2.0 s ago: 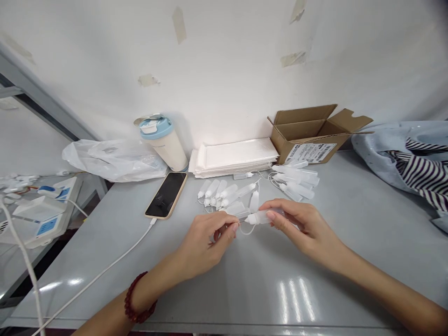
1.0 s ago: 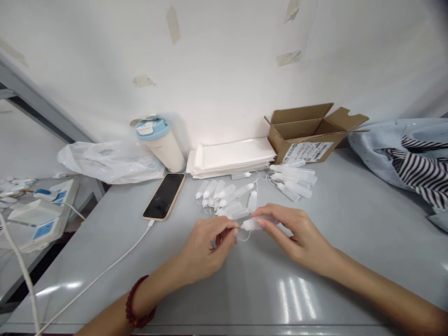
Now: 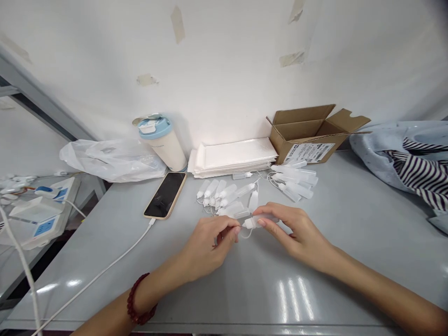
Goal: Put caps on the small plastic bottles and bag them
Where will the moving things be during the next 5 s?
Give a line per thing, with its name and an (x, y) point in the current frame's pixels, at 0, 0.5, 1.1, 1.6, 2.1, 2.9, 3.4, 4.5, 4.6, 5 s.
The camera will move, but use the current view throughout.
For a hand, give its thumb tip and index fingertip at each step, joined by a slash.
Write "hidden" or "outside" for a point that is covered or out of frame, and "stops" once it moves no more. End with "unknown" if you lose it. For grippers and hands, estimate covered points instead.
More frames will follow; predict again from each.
small translucent plastic bottle with tethered cap: (255, 222) (255, 224) (254, 217) (239, 214) stops
small translucent plastic bottle with tethered cap: (253, 200) (253, 200) (253, 200) (254, 199) (267, 202) (263, 202) (258, 213) (253, 220) (252, 221) (250, 227)
left hand: (237, 229)/(242, 239) (238, 230)/(241, 240) (235, 221)/(239, 226) (217, 206)/(218, 213) (218, 202)/(217, 206) (230, 213)/(232, 208) (230, 216)/(234, 227) (233, 228)/(241, 233) (233, 228)/(239, 238) (235, 235)/(235, 249)
right hand: (260, 220)/(252, 218) (259, 221)/(250, 219) (259, 215)/(252, 212) (255, 217)/(247, 209) (271, 209)/(266, 204) (271, 210)/(261, 198) (267, 218)/(253, 207) (275, 223)/(248, 217) (278, 224)/(247, 218) (268, 230)/(245, 225)

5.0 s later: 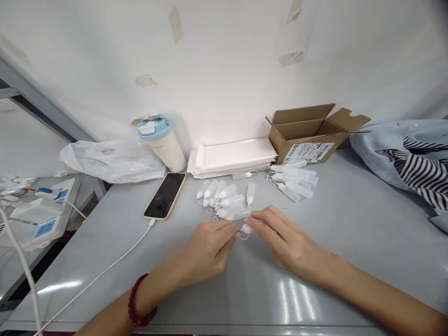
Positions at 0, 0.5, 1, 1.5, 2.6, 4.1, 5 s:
small translucent plastic bottle with tethered cap: (249, 228) (252, 222) (252, 226) (250, 228) (251, 229) (235, 210) (235, 210)
small translucent plastic bottle with tethered cap: (250, 193) (250, 193) (250, 193) (250, 193) (250, 193) (262, 199) (258, 215)
left hand: (235, 236)/(235, 250) (236, 232)/(241, 228) (234, 232)/(240, 238) (235, 235)/(243, 235) (235, 236)/(241, 242) (214, 209)/(218, 207) (234, 226)/(237, 234)
right hand: (268, 230)/(245, 226) (267, 225)/(247, 219) (267, 230)/(245, 223) (263, 231)/(245, 224) (261, 232)/(244, 225) (271, 201)/(256, 200) (265, 219)/(251, 214)

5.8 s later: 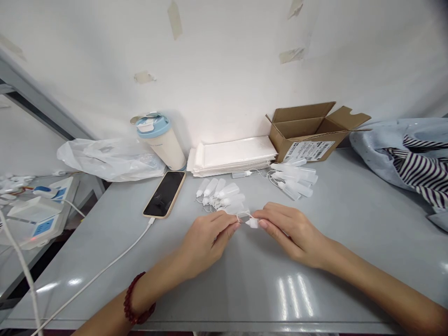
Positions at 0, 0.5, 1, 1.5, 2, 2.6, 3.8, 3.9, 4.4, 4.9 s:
small translucent plastic bottle with tethered cap: (256, 223) (257, 223) (256, 225) (255, 230) (254, 226) (254, 234) (254, 229) (254, 229) (256, 224) (254, 231)
left hand: (234, 224)/(240, 229) (235, 225)/(240, 233) (235, 230)/(238, 237) (236, 235)/(237, 246) (235, 231)/(238, 235) (236, 237)/(243, 244) (236, 232)/(240, 237) (236, 232)/(240, 238) (232, 228)/(237, 227) (236, 234)/(241, 238)
right hand: (264, 223)/(251, 223) (264, 223)/(252, 222) (263, 225)/(251, 227) (260, 229)/(248, 234) (258, 225)/(249, 230) (256, 232)/(247, 237) (257, 226)/(248, 231) (257, 225)/(248, 229) (261, 220)/(252, 227) (258, 227)/(250, 234)

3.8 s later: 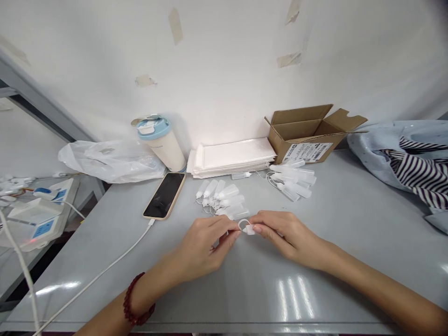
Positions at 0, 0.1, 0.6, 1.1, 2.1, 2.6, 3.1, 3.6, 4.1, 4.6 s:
small translucent plastic bottle with tethered cap: (253, 230) (253, 229) (255, 224) (253, 231) (233, 210) stops
small translucent plastic bottle with tethered cap: (241, 175) (241, 175) (241, 175) (241, 175) (241, 175) (240, 175) (247, 188) (270, 202) (269, 211) (266, 214)
left hand: (235, 233)/(240, 238) (235, 233)/(240, 238) (231, 229)/(236, 228) (236, 234)/(241, 238) (202, 192)/(201, 202) (208, 196)/(207, 206) (213, 201)/(212, 213) (232, 218)/(233, 205) (233, 221)/(238, 230) (235, 226)/(243, 230)
right hand: (256, 227)/(247, 231) (256, 225)/(247, 230) (260, 221)/(252, 227) (257, 227)/(249, 235) (259, 213)/(253, 212) (249, 179)/(241, 175) (252, 188)/(248, 188) (270, 204)/(268, 197) (269, 214)/(266, 207) (266, 219)/(261, 210)

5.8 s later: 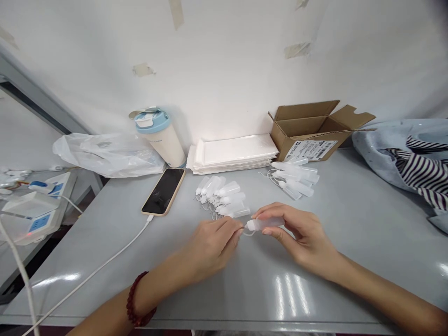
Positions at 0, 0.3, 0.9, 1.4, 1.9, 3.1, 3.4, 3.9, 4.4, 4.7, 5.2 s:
small translucent plastic bottle with tethered cap: (265, 223) (266, 225) (270, 221) (268, 224) (265, 228) (243, 222) stops
small translucent plastic bottle with tethered cap: hidden hidden hidden hidden hidden (287, 180) (285, 178) (289, 179) (268, 204) (266, 211) (265, 214)
left hand: (238, 232)/(243, 238) (239, 233)/(244, 239) (239, 231)/(246, 233) (239, 233)/(248, 236) (244, 238)/(246, 237) (225, 217)/(208, 232) (225, 216)/(207, 229) (227, 214)/(213, 232) (236, 219)/(240, 218) (235, 220)/(238, 230) (237, 216)/(240, 228)
right hand: (266, 226)/(258, 222) (265, 227)/(255, 222) (271, 225)/(263, 219) (268, 229)/(259, 225) (265, 233)/(254, 227) (285, 185)/(280, 182) (285, 185)/(280, 183) (290, 182)/(280, 173) (278, 206)/(264, 200) (276, 214)/(265, 205) (276, 216)/(266, 209)

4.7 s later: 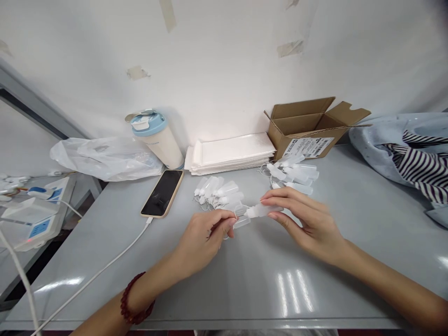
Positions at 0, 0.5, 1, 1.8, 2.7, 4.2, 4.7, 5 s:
small translucent plastic bottle with tethered cap: (263, 210) (263, 213) (261, 214) (257, 220) (256, 220) (241, 215) stops
left hand: (233, 220)/(237, 230) (234, 215)/(238, 227) (234, 213)/(238, 224) (234, 217)/(235, 230) (232, 211)/(237, 227) (226, 218)/(225, 234) (218, 217)/(201, 230) (217, 213)/(201, 227)
right hand: (273, 212)/(261, 204) (273, 215)/(263, 208) (272, 219)/(262, 211) (269, 228)/(259, 221) (267, 229)/(256, 219) (272, 199)/(269, 196) (280, 196)/(286, 195) (279, 197)/(283, 197)

